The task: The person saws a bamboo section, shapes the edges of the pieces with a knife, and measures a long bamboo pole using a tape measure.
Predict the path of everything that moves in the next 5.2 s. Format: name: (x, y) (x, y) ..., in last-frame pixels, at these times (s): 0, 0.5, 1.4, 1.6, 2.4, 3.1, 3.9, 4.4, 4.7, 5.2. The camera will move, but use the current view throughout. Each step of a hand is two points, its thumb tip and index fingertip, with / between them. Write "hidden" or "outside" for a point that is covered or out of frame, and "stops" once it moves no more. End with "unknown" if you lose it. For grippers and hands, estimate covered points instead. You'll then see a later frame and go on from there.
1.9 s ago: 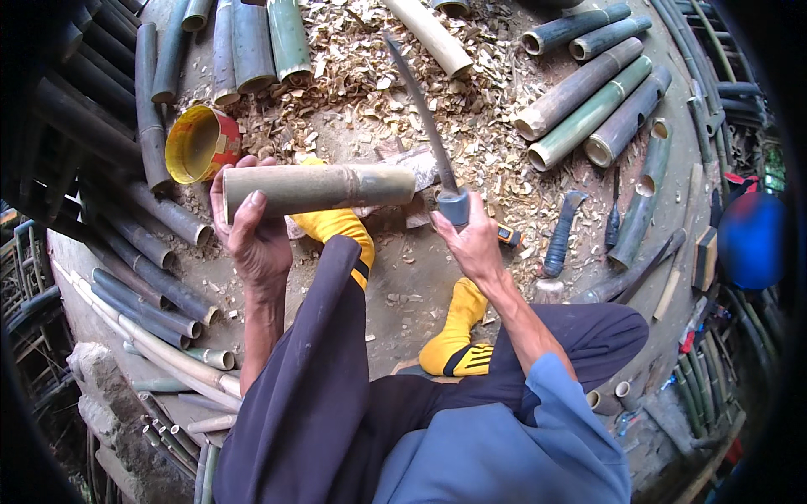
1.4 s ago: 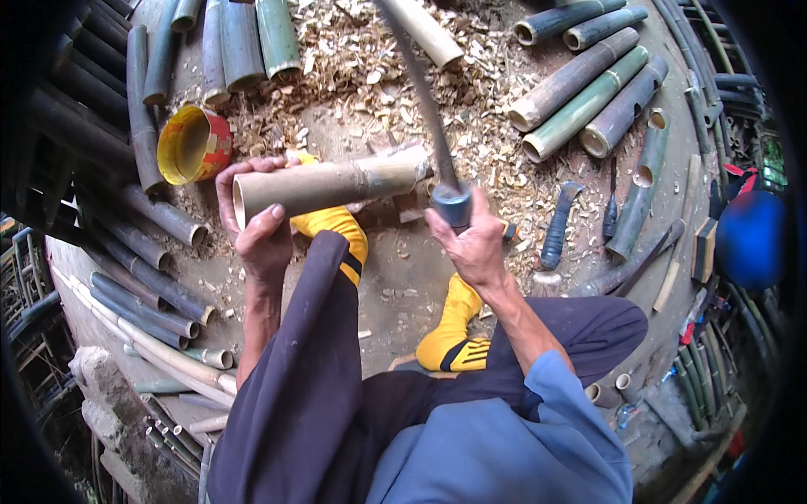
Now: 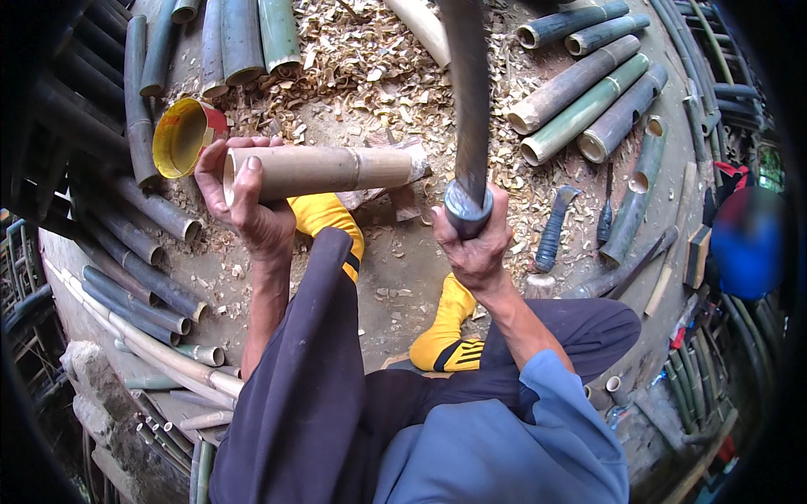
short shaved bamboo tube: (320, 171) (327, 181) (316, 173) (317, 179) (320, 190) (316, 173) (336, 182) (339, 190) (332, 202) (344, 200)
machete with blue-grey handle: (469, 101) (426, 165) (485, 101) (391, 138) (411, 161) (410, 131) (456, 108) (412, 159) (442, 104) (443, 102)
left hand: (252, 164)/(220, 141) (269, 196)/(249, 153) (258, 174)/(238, 134) (257, 193)/(243, 151) (271, 226)/(261, 189) (274, 182)/(249, 140) (282, 223)/(281, 181) (291, 242)/(289, 207) (285, 255)/(291, 223) (286, 265)/(307, 256)
right hand: (428, 209)/(458, 182) (428, 208)/(451, 187) (427, 206)/(460, 177) (411, 203)/(431, 188) (413, 206)/(435, 187) (420, 209)/(438, 189) (423, 209)/(449, 189) (421, 211)/(439, 197) (422, 221)/(440, 201) (423, 210)/(449, 188)

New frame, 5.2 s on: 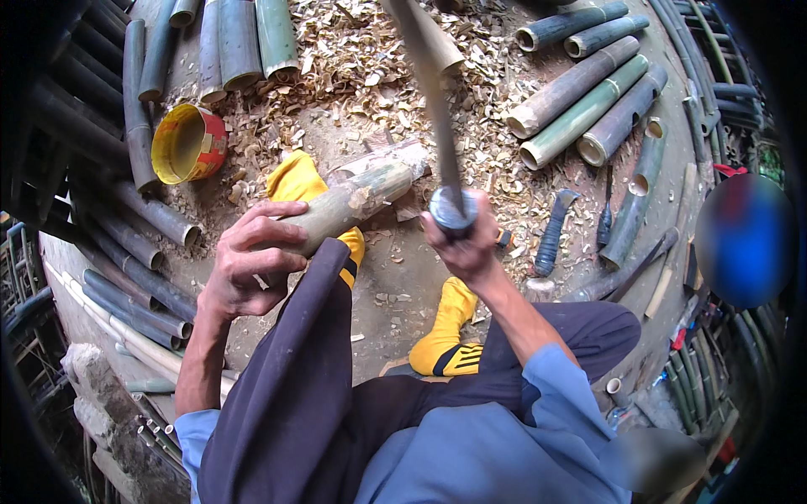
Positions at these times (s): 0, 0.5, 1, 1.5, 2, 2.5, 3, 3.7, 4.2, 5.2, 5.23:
short shaved bamboo tube: (338, 209) (322, 225) (301, 170) (310, 157) (306, 172) (301, 170) (303, 157) (309, 167) (306, 155) (317, 166) (319, 164)
machete with blue-grey handle: (436, 107) (403, 139) (411, 127) (389, 141) (384, 143) (396, 115) (414, 96) (377, 136) (534, 104) (410, 155) (401, 127)
left hand: (282, 274)/(302, 265) (312, 244)/(299, 181) (261, 152)/(229, 126) (273, 128)/(265, 121) (265, 153)/(250, 125) (269, 161)/(254, 126) (252, 130)/(245, 122) (278, 153)/(257, 120) (247, 136)/(245, 127) (293, 171)/(266, 125) (293, 172)/(267, 126)
right hand: (418, 217)/(444, 194) (413, 215)/(427, 204) (421, 218)/(439, 201) (405, 209)/(422, 196) (407, 204)/(423, 189) (411, 208)/(427, 193) (413, 207)/(437, 184) (401, 206)/(419, 192) (419, 216)/(460, 173) (415, 199)/(433, 182) (418, 198)/(432, 185)

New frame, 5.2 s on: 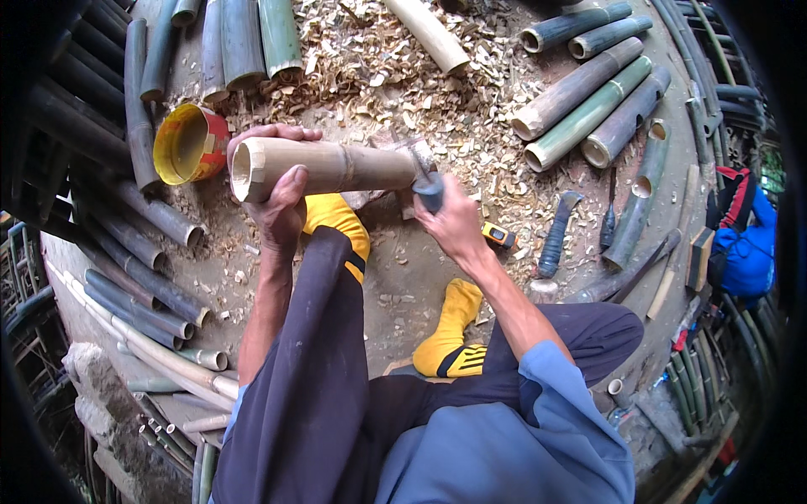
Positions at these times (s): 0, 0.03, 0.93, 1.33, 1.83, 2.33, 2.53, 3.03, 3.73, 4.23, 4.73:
short shaved bamboo tube: (324, 169) (326, 168) (322, 165) (312, 176) (310, 183) (311, 185) (310, 187) (318, 197) (337, 195) (336, 205) (341, 205)
machete with blue-grey handle: (416, 157) (408, 129) (434, 147) (457, 102) (407, 159) (390, 136) (397, 112) (415, 101) (405, 137) (401, 129) (403, 110)
left hand: (300, 174)/(273, 127) (301, 175)/(274, 128) (280, 159)/(255, 130) (266, 185)/(239, 156) (270, 190)/(243, 159) (272, 207)/(239, 162) (263, 210)/(233, 162) (277, 239)/(247, 187) (293, 247)/(267, 206) (294, 240)/(283, 233) (306, 250)/(292, 251)

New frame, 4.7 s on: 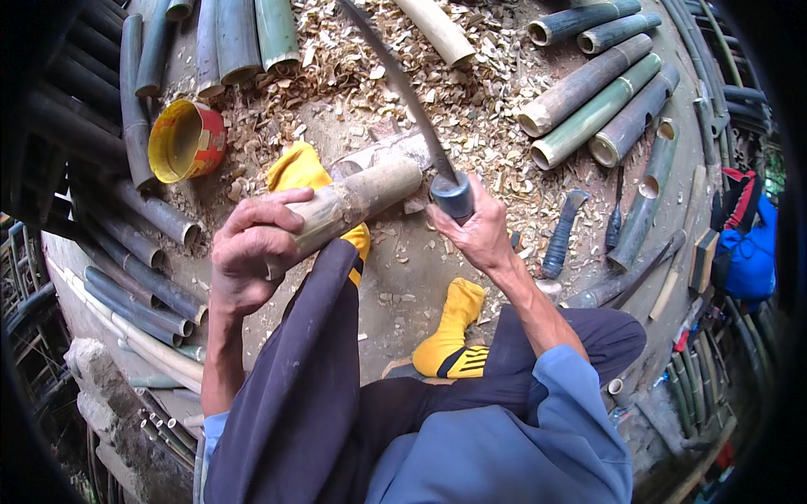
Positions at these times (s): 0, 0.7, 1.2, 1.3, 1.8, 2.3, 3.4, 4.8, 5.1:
short shaved bamboo tube: (343, 205) (302, 200) (284, 266) (267, 272) (358, 248) (383, 277) (382, 271) (376, 273) (375, 275)
machete with blue-grey handle: (411, 103) (410, 79) (445, 62) (423, 66) (400, 96) (360, 245) (373, 272) (331, 260) (333, 261)
left hand: (306, 252)/(291, 254) (247, 262)/(212, 221) (236, 332)/(210, 285) (232, 335)/(206, 290) (324, 284)/(293, 243) (361, 274)/(387, 287) (359, 253)/(395, 278) (353, 253)/(387, 272) (353, 254)/(386, 276)
right hand: (431, 209)/(446, 191) (418, 139)/(431, 117) (417, 133)/(428, 117) (414, 145)/(424, 128) (427, 182)/(447, 156) (409, 334)/(426, 303) (416, 321)/(433, 300) (418, 317)/(433, 289) (419, 325)/(435, 298)

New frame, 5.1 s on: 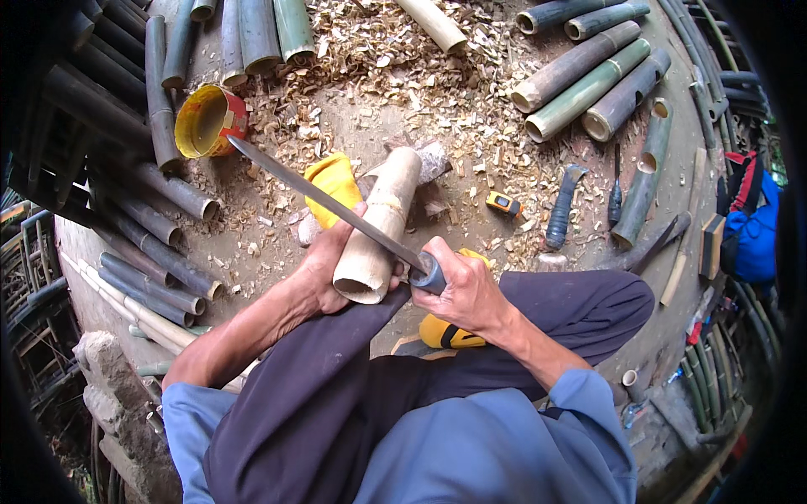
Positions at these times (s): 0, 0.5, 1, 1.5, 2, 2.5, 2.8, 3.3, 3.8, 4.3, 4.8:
machete with blue-grey handle: (340, 210) (369, 201) (409, 170) (395, 196) (336, 215) (333, 221) (338, 211) (362, 211) (387, 179) (391, 210) (340, 217)
right hand: (421, 273)/(436, 246) (426, 267)/(443, 241) (435, 239)/(451, 219) (429, 248)/(443, 227) (418, 269)/(430, 241) (414, 283)/(428, 252) (421, 260)/(433, 232) (416, 287)/(430, 261) (423, 262)/(437, 239) (420, 277)/(431, 249) (419, 271)/(433, 247)

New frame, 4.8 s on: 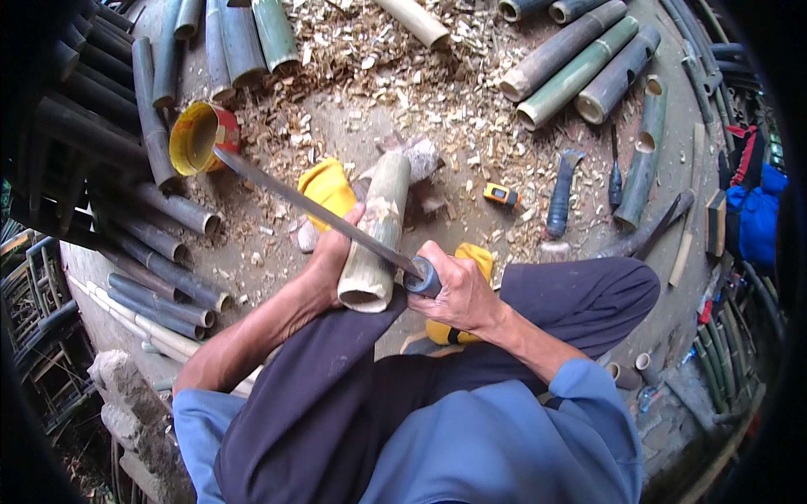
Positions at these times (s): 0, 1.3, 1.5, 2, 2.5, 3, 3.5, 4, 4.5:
short shaved bamboo tube: (377, 232) (327, 164) (340, 195) (351, 223) (368, 222) (372, 218) (382, 215) (379, 221) (378, 222)
machete with blue-grey handle: (335, 222) (432, 139) (403, 156) (384, 138) (444, 118) (402, 175) (421, 163) (404, 133) (478, 123)
left hand: (362, 202)/(385, 222) (361, 192)/(335, 158) (341, 204)/(307, 173) (376, 250)/(338, 208) (390, 246)/(355, 204) (398, 249)/(368, 209) stops
right hand: (417, 270)/(430, 245) (444, 243)/(464, 217) (427, 249)/(444, 222) (409, 250)/(430, 214) (416, 246)/(445, 213) (429, 234)/(447, 215) (436, 227)/(452, 209) (419, 240)/(442, 216) (422, 250)/(452, 225)

